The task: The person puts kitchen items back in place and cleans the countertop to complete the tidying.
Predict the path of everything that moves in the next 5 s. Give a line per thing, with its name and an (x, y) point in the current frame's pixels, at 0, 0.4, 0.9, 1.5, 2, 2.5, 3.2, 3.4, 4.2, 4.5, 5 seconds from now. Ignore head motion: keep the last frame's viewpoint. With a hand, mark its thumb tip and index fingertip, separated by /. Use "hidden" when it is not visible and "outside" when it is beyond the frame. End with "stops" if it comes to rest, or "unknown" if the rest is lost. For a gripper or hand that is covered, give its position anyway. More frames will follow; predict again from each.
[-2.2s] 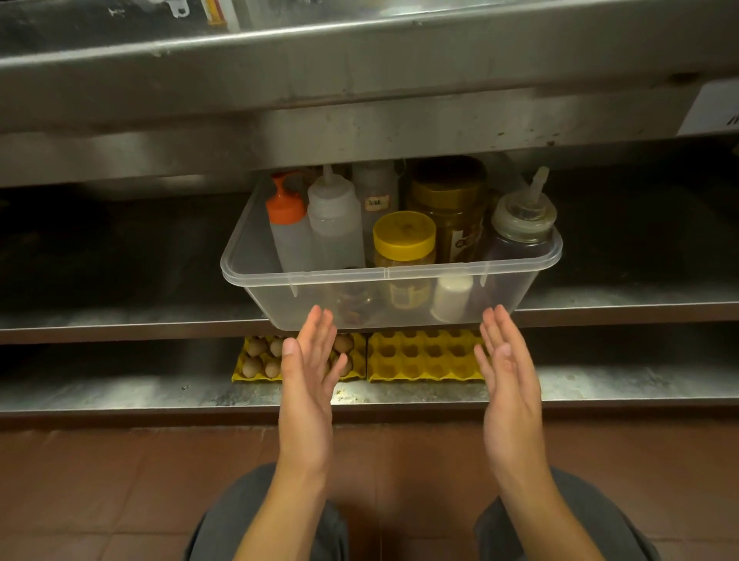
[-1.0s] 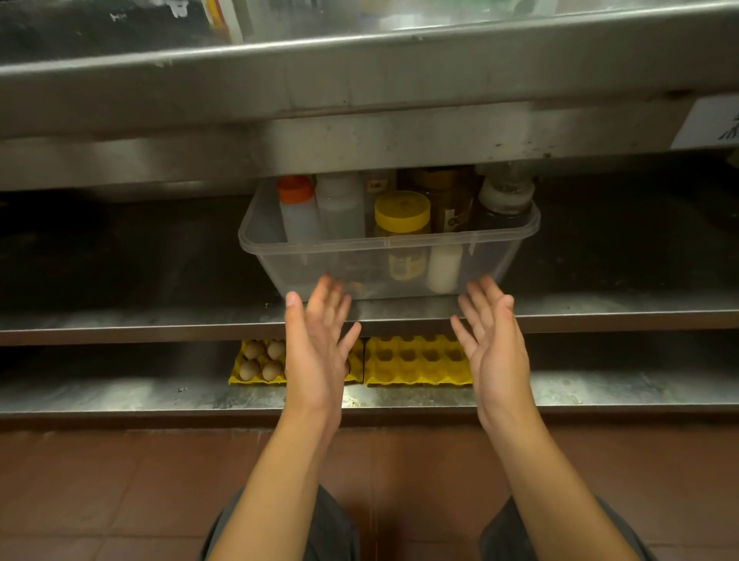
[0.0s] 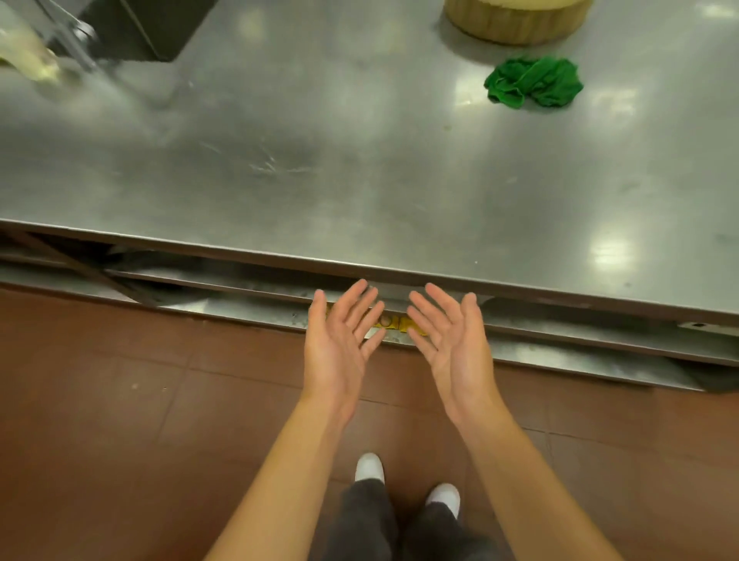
left hand: (324, 290)/(369, 282) (124, 203)/(240, 178) outside unknown
right hand: (465, 293)/(424, 283) (446, 209)/(369, 202) outside outside outside unknown

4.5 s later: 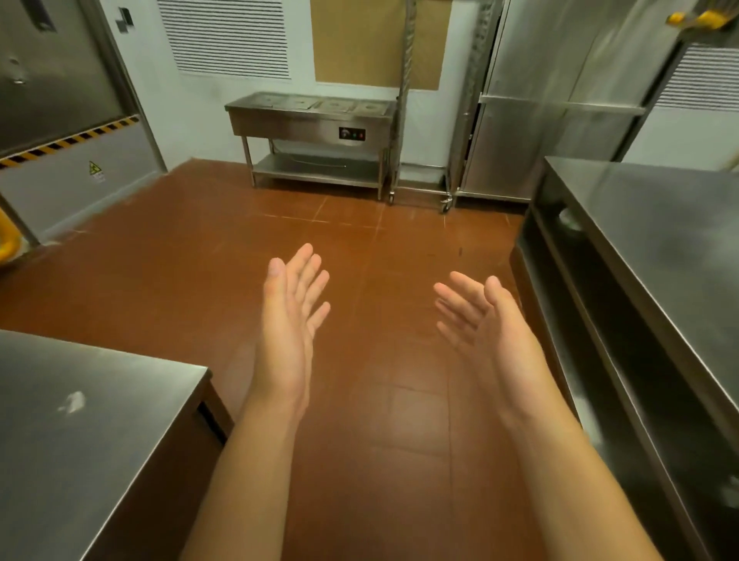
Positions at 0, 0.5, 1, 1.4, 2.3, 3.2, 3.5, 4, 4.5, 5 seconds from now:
left hand: (276, 261)/(312, 240) (280, 179)/(291, 182) (134, 116)/(139, 126) (2, 99)/outside outside (158, 112)/outside (136, 207)/outside (101, 184)/outside unknown
right hand: (484, 278)/(450, 271) (379, 184)/(362, 191) (208, 115)/(193, 124) (78, 85)/(57, 96) outside outside outside outside outside outside

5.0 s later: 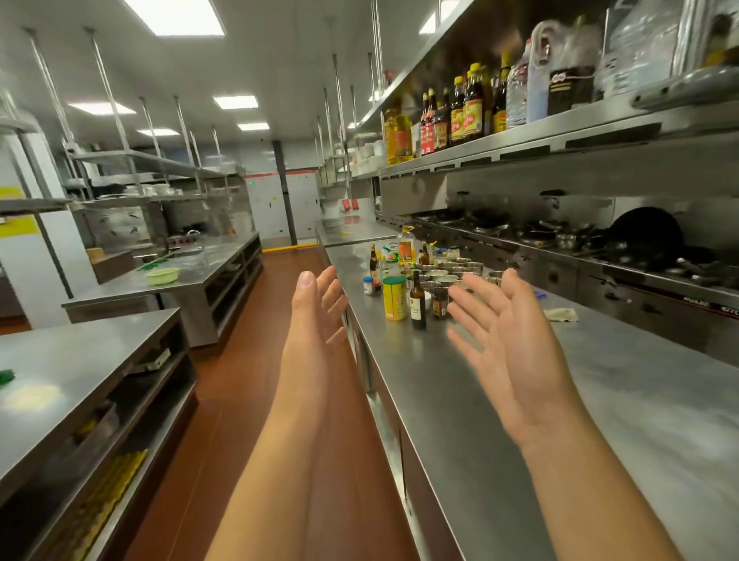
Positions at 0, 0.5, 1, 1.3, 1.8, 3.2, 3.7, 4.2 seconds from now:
left hand: (310, 272)/(347, 261) (399, 361)/(427, 348) (336, 382)/(361, 374) (255, 369)/(279, 364) (247, 332)/(261, 330) (263, 260)/(271, 261) (274, 241)/(277, 244) (270, 246)/(275, 249)
right hand: (503, 270)/(463, 267) (589, 358)/(532, 350) (446, 382)/(427, 381) (332, 361)/(327, 363) (307, 326)/(301, 329) (297, 258)/(294, 262) (300, 241)/(297, 246) (293, 245)/(290, 250)

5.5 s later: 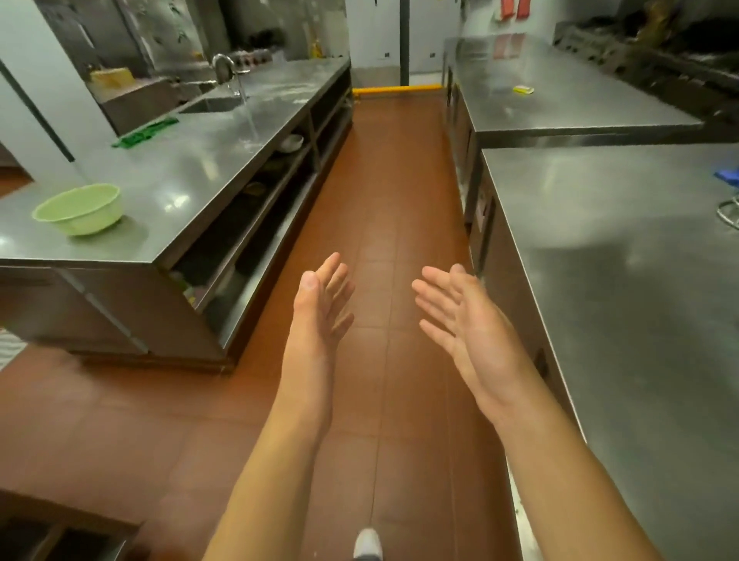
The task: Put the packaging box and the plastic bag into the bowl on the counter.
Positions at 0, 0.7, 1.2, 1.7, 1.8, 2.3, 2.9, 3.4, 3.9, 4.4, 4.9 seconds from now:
left hand: (314, 277)/(343, 250) (359, 116)/(377, 119) (388, 79)/(397, 86) (359, 63)/(364, 69) (356, 63)/(361, 69) (363, 48)/(371, 51) (392, 22)/(396, 28) (410, 32)/(416, 35) (427, 22)/(434, 26) (447, 21)/(451, 26) (476, 30)/(481, 35)
right hand: (449, 266)/(423, 265) (432, 125)/(422, 134) (438, 85)/(430, 95) (390, 71)/(383, 78) (387, 68)/(380, 75) (401, 52)/(398, 59) (420, 27)/(417, 34) (437, 37)/(435, 44) (449, 25)/(449, 31) (466, 22)/(464, 29) (494, 30)/(494, 35)

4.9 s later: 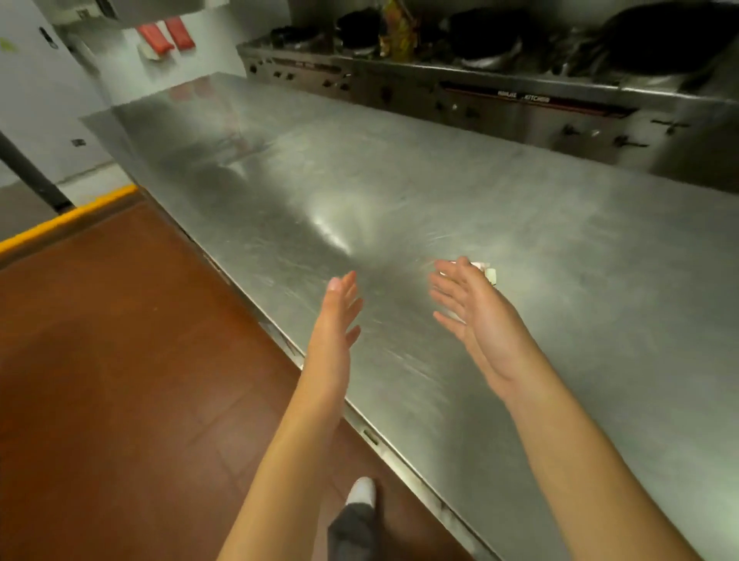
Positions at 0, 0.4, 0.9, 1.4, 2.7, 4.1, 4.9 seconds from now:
small yellow and white packaging box: (483, 272) (483, 272) (464, 274) (467, 277) (569, 282) hidden hidden
left hand: (333, 281)/(353, 268) (404, 202)/(419, 212) (448, 267)/(453, 252) (448, 271)/(452, 258) (536, 303)/(544, 273) unknown
right hand: (457, 260)/(434, 259) (474, 223)/(461, 221) (481, 232)/(471, 234) (485, 254)/(481, 259) (727, 339)/(682, 316) unknown

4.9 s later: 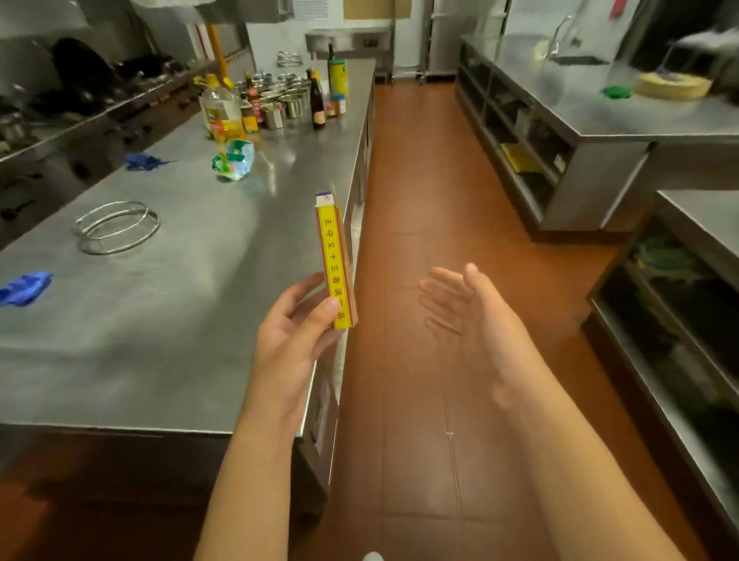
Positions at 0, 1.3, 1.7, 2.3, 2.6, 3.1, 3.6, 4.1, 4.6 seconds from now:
small yellow and white packaging box: (336, 264) (342, 125) (371, 80) (343, 81) (321, 73) (339, 70) (362, 65) (329, 79) (288, 102)
left hand: (342, 303)/(328, 280) (349, 137)/(338, 137) (374, 93)/(366, 90) (346, 90)/(337, 87) (332, 77)/(315, 82) (346, 78)/(333, 74) (368, 71)/(355, 69) (315, 89)/(311, 92) (254, 130)/(246, 132)
right hand: (463, 266)/(427, 269) (391, 125)/(375, 134) (414, 83)/(402, 91) (381, 74)/(370, 82) (354, 68)/(344, 76) (356, 66)/(350, 68) (364, 64)/(361, 69) (330, 79)/(328, 83) (290, 101)/(287, 106)

